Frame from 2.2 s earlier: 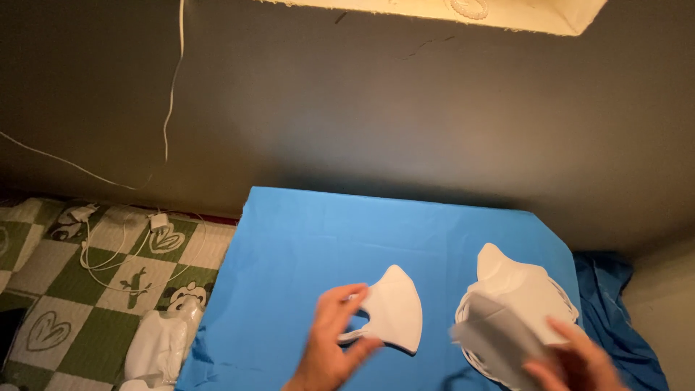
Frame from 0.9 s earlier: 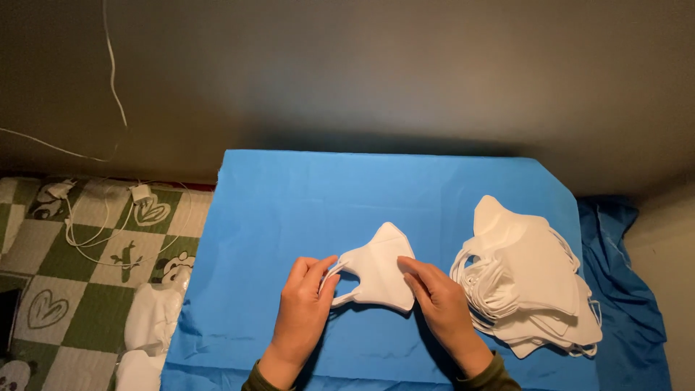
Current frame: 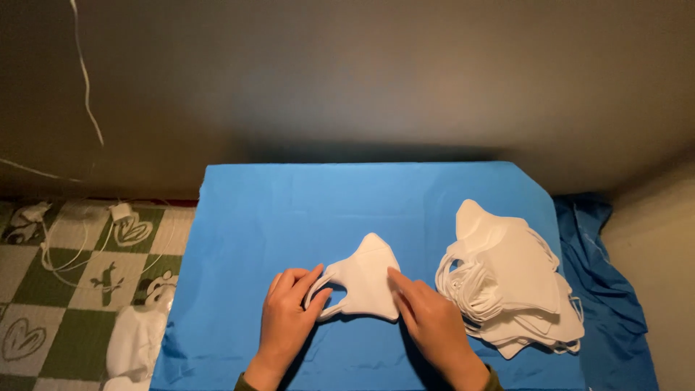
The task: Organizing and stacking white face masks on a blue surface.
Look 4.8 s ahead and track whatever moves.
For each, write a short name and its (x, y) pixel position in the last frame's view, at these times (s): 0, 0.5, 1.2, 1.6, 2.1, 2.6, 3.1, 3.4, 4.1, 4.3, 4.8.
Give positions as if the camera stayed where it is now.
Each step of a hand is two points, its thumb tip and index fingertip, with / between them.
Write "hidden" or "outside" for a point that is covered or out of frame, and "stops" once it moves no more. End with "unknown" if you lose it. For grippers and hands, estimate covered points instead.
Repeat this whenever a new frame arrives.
white face mask: (519, 270) (517, 266) (520, 268) (442, 308) (373, 279) (367, 280) (367, 279) stops
left hand: (325, 290)/(321, 267) (320, 284)/(319, 268) (318, 283)/(311, 259) (384, 332)/(374, 279) (323, 287)/(328, 279) (317, 293)/(323, 273) (322, 295)/(319, 268) (321, 293)/(315, 265) stops
right hand: (399, 298)/(392, 272) (540, 284)/(560, 263) (556, 281)/(554, 274) (489, 322)/(482, 298) (407, 284)/(406, 256) (397, 288)/(391, 267) (397, 290)/(391, 268) (486, 301)/(487, 276) (528, 285)/(553, 264) (527, 285)/(553, 263) (528, 285)/(548, 253)

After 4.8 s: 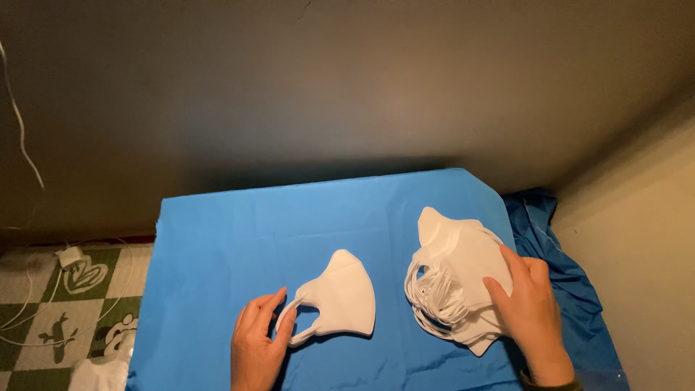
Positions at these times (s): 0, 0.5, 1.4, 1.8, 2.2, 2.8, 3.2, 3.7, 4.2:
white face mask: (479, 267) (494, 271) (351, 308) (340, 299) stops
left hand: (290, 313)/(285, 290) (294, 314)/(285, 288) (292, 324)/(299, 304) (291, 310)/(294, 292) (292, 316)/(295, 294) (299, 313)/(289, 290) stops
right hand: (490, 282)/(504, 250) (540, 293)/(529, 274) (386, 311)/(388, 271) (373, 300)/(369, 274) (369, 301)/(362, 283) (391, 306)/(384, 281) (507, 274)/(533, 252) (498, 273)/(515, 254) (519, 293)/(514, 291)

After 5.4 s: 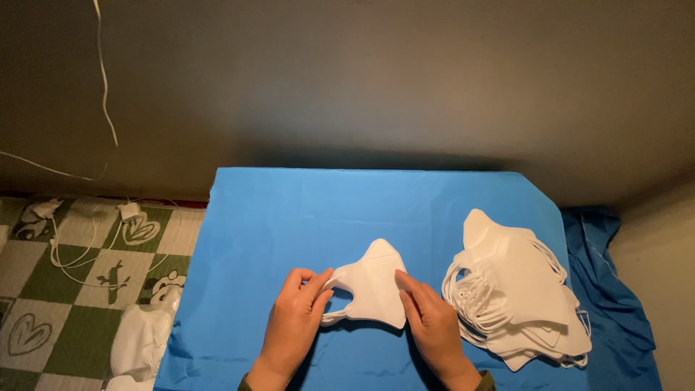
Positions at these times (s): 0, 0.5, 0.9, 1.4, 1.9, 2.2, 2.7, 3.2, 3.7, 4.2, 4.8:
white face mask: (528, 280) (528, 280) (528, 280) (523, 278) (524, 287) (442, 331) (378, 287) (371, 289) (369, 290) stops
left hand: (326, 293)/(332, 273) (324, 295)/(331, 277) (316, 287)/(313, 266) (312, 282)/(311, 266) (315, 285)/(313, 265) (386, 347)/(371, 271) (333, 288)/(337, 269) (326, 294)/(330, 273) (328, 297)/(329, 275) (319, 281)/(320, 264) (320, 281)/(320, 265)
right hand: (404, 295)/(399, 274) (403, 297)/(395, 278) (477, 304)/(475, 280) (532, 292)/(555, 272) (557, 304)/(556, 301) (489, 333)/(485, 315) (415, 288)/(411, 266) (408, 295)/(395, 275) (408, 295)/(395, 275) (552, 288)/(570, 266) (546, 292)/(563, 280)

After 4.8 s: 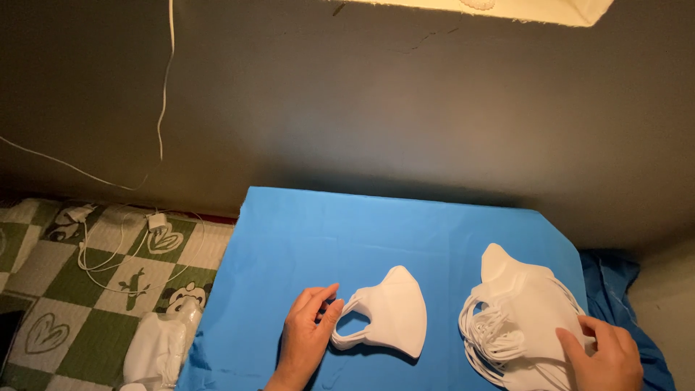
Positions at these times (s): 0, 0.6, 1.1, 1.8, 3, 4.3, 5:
white face mask: (542, 315) (505, 348) (436, 350) (400, 319) (395, 309) stops
white face mask: hidden (544, 316) (544, 316) (544, 316) (544, 316) (538, 309) (533, 330)
left hand: (338, 303)/(338, 286) (373, 343)/(363, 292) (367, 342)/(375, 342) (344, 315)/(353, 300) (345, 319)/(345, 293) (341, 306)/(340, 288) (349, 312)/(344, 282)
right hand: (563, 332)/(580, 322) (551, 377)/(531, 365) (464, 369)/(476, 325) (431, 330)/(430, 301) (419, 329)/(412, 305) (550, 324)/(560, 317) (595, 357)/(568, 334)

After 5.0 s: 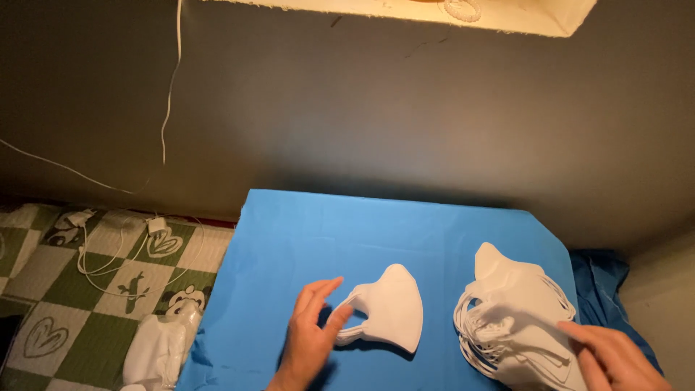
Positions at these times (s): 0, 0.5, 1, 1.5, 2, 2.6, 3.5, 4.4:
white face mask: (525, 324) (422, 344) (394, 309) (392, 306) (392, 306) (394, 304) (398, 298) (398, 298)
white face mask: hidden (535, 313) (535, 313) (535, 313) (535, 313) (535, 313) (530, 312) (425, 346)
left hand: (347, 309)/(342, 280) (373, 341)/(374, 350) (346, 311)/(353, 294) (342, 309)/(347, 293) (340, 314)/(346, 294) (344, 317)/(341, 292) (335, 303)/(334, 287) (371, 344)/(379, 338)
right hand: (584, 349)/(558, 328) (455, 359)/(465, 315) (426, 318)/(423, 298) (419, 318)/(415, 300) (413, 317)/(410, 299) (418, 324)/(416, 300) (541, 324)/(559, 306) (463, 366)/(458, 332)

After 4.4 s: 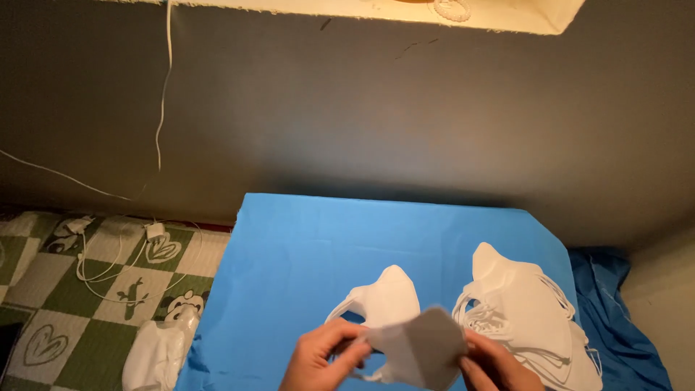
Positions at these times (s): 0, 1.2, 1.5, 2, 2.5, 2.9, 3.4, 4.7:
white face mask: (421, 348) (388, 312) (384, 313) (389, 312) (389, 312) (389, 312) (389, 312) hidden
white face mask: (535, 312) (535, 312) (535, 312) (535, 312) (535, 312) (530, 309) (536, 312) (395, 309)
left hand: (366, 346)/(374, 340) (340, 318)/(345, 297) (335, 319)/(342, 299) (346, 318)/(341, 291) (342, 309)/(343, 289) (341, 309)/(342, 289) (338, 304)/(339, 287) (346, 311)/(355, 295)
right hand: (460, 367)/(456, 333) (416, 320)/(412, 297) (414, 319)/(409, 299) (427, 330)/(426, 302) (542, 329)/(571, 312) (538, 329)/(569, 310) (567, 328)/(577, 312) (425, 325)/(424, 300)

